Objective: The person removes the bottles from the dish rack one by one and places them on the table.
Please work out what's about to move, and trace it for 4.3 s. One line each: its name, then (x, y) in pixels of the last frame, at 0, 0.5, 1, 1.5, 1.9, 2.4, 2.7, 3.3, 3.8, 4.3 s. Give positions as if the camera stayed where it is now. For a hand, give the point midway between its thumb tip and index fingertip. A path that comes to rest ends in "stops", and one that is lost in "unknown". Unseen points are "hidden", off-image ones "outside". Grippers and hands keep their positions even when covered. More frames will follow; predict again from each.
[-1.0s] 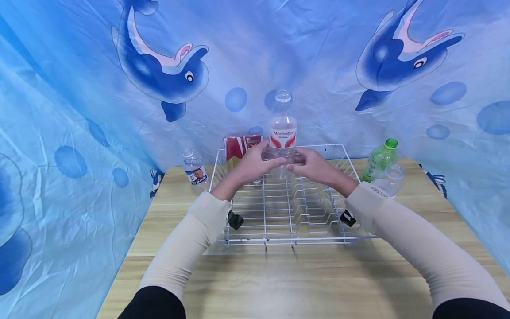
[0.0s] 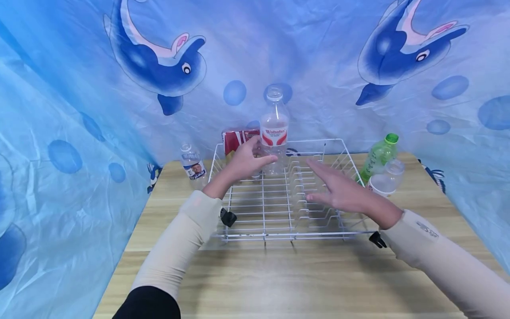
clear bottle with red and white label: (274, 133) (271, 131) (256, 133) (229, 134) (200, 144) (182, 156) (184, 165) (190, 172) (196, 172) (195, 172)
left hand: (269, 149) (266, 148) (252, 145) (227, 145) (200, 153) (179, 168) (185, 177) (190, 186) (193, 188) (193, 189)
right hand: (301, 176) (328, 188) (349, 196) (351, 201) stops

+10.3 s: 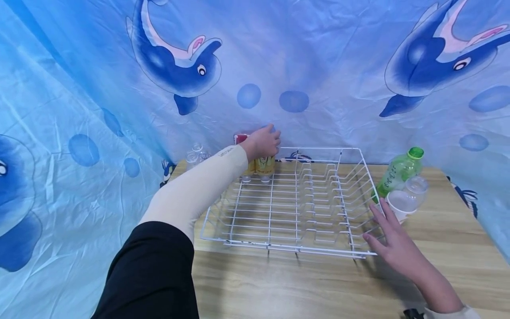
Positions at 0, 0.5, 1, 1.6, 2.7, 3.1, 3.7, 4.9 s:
bottle with gold and red label: (265, 160) (265, 160) (265, 160) (267, 160) (268, 156) (269, 154) (274, 155) (287, 153)
left hand: (261, 150) (260, 151) (260, 151) (262, 150) (260, 145) (262, 143) (268, 144) (275, 147)

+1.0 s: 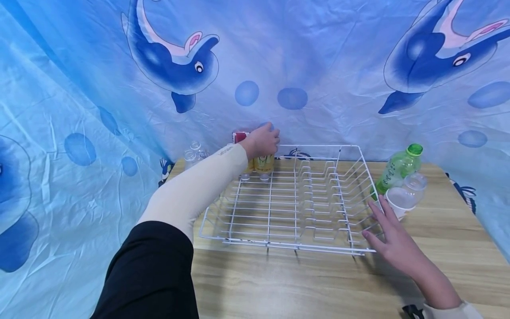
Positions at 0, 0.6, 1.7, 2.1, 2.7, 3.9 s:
bottle with gold and red label: (265, 159) (266, 158) (267, 153) (269, 151) (273, 151) (286, 149)
left hand: (259, 149) (261, 148) (258, 143) (260, 141) (266, 142) (274, 145)

